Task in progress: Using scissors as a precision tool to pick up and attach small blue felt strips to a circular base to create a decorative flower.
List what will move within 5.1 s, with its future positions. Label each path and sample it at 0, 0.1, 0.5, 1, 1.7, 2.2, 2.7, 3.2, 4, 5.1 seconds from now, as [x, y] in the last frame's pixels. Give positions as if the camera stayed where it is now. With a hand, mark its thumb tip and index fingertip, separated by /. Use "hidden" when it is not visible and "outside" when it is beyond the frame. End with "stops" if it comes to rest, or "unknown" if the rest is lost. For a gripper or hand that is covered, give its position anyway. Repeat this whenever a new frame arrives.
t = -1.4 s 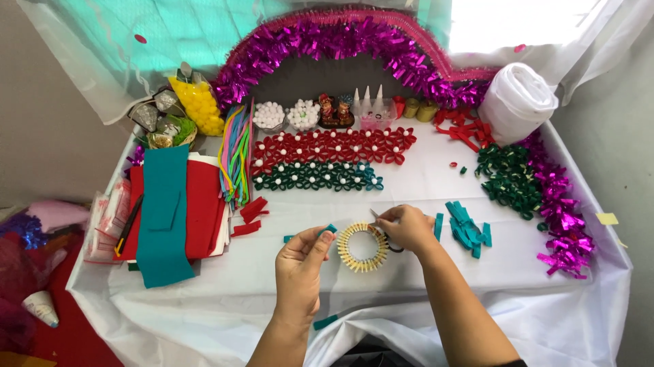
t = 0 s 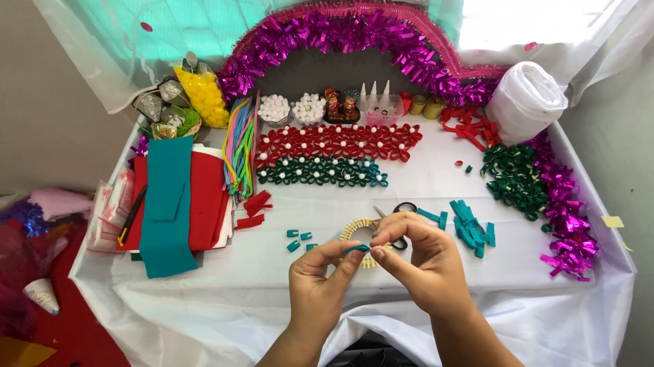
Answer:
small teal felt strip: [357, 249] [358, 250] [362, 254] [362, 256] [358, 265] [361, 267] [353, 275] [354, 281] [363, 294] [366, 295]
left hand: [359, 253]/[360, 246] [361, 255]/[360, 248] [366, 259]/[361, 254] [368, 265]/[361, 255] [362, 267]/[361, 265] [366, 269]/[366, 266] [359, 273]/[360, 276] [362, 280]/[361, 280] [365, 288]/[366, 287] [367, 286]/[367, 290]
right hand: [373, 248]/[376, 248] [374, 249]/[377, 249] [376, 250]/[379, 249] [372, 249]/[379, 251] [375, 276]/[378, 262] [373, 270]/[380, 273] [372, 274]/[377, 277] [369, 276]/[374, 279] [373, 293]/[399, 262] [374, 294]/[380, 292]

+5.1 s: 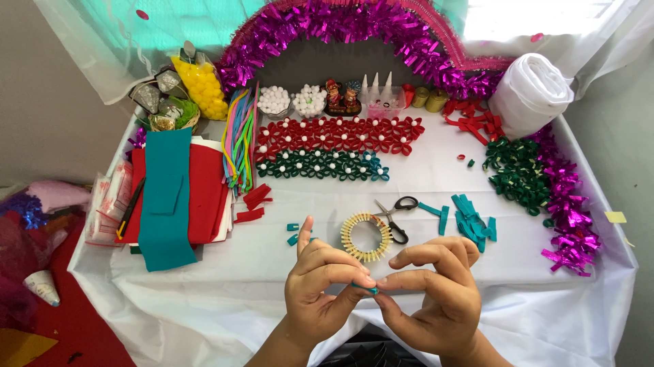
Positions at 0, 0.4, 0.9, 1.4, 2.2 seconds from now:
small teal felt strip: [368, 290] [369, 293] [373, 292] [373, 282] [305, 228]
left hand: [369, 280]/[369, 285] [371, 287]/[372, 289] [377, 291]/[376, 289] [380, 284]/[375, 280] [301, 232]/[301, 230]
right hand: [376, 288]/[382, 286] [377, 293]/[385, 296] [386, 286]/[393, 294] [389, 279]/[394, 286] [425, 252]/[426, 247]

